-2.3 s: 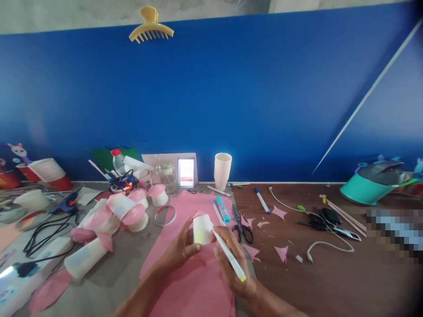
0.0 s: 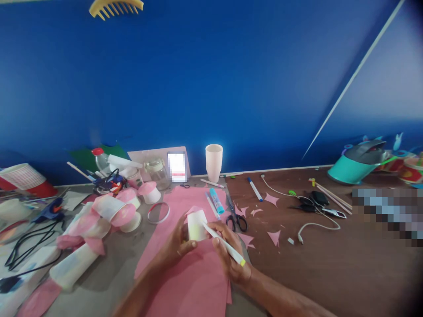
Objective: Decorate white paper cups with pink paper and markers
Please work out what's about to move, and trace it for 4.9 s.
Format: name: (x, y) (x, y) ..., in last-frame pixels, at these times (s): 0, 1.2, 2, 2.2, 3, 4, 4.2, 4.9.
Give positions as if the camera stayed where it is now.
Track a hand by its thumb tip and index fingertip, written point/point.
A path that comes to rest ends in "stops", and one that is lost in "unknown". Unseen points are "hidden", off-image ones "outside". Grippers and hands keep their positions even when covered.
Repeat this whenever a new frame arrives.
white marker with yellow end: (224, 244) (228, 239) (228, 239) (228, 239) (228, 234) (229, 235) stops
right hand: (216, 239)/(206, 229) (216, 229)/(210, 233) (216, 229)/(210, 234) (216, 229)/(210, 234) (218, 224)/(213, 232) (217, 225)/(212, 232) (216, 229)/(213, 236) (216, 231)/(212, 241)

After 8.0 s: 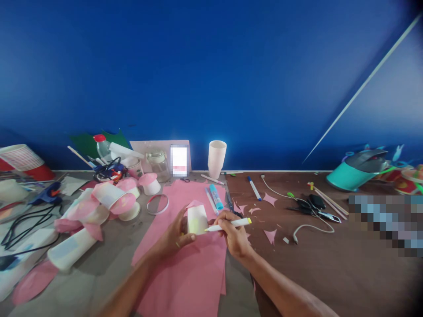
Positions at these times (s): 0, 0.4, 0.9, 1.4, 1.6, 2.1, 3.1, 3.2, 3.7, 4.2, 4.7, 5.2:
white paper cup with pink paper top and yellow coloring: (197, 219) (197, 218) (197, 218) (197, 219) (197, 219) (197, 218) (195, 213) (196, 214) (197, 216) (200, 219) (197, 224) (193, 230)
white marker with yellow end: (229, 225) (229, 223) (235, 219) (228, 225) (231, 220) (232, 217) (216, 228) (218, 228) (217, 234) (221, 232) (218, 237) (214, 241)
small yellow marker cap: hidden hidden hidden hidden hidden hidden hidden hidden hidden hidden (176, 217) (182, 206)
left hand: (197, 234)/(194, 203) (197, 234)/(194, 202) (197, 233)/(193, 202) (197, 234)/(193, 201) (197, 233)/(194, 202) (196, 232)/(195, 204) (195, 227)/(193, 200) (195, 228)/(193, 198) (193, 232)/(187, 198) (181, 216)/(185, 204) (172, 212)/(177, 201) (177, 216)/(187, 208)
right hand: (218, 222)/(216, 228) (220, 219)/(218, 226) (226, 212)/(224, 219) (219, 220)/(217, 227) (222, 213)/(222, 222) (224, 205)/(217, 205) (208, 225)/(204, 208) (210, 225)/(204, 209) (212, 232)/(204, 217) (219, 225)/(208, 214) (216, 228)/(205, 219) (211, 234)/(199, 226)

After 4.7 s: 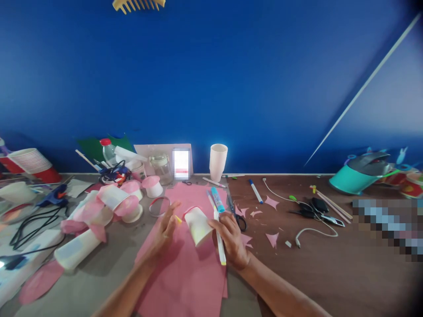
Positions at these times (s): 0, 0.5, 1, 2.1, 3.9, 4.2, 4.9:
white paper cup with pink paper top and yellow coloring: (199, 225) (195, 231) (195, 235) hidden (195, 238) stops
white marker with yellow end: (219, 239) (215, 243) (214, 244) (227, 238) (220, 232) (221, 228) (222, 227)
small yellow marker cap: (178, 219) (184, 208) stops
left hand: (174, 213)/(179, 204) (179, 218)/(189, 210) (183, 217)/(194, 213) unknown
right hand: (217, 230)/(206, 221) (212, 235)/(201, 228) (212, 236)/(198, 227) (219, 232)/(215, 219) (209, 231)/(208, 240) (210, 225)/(212, 235) (211, 224)/(213, 234)

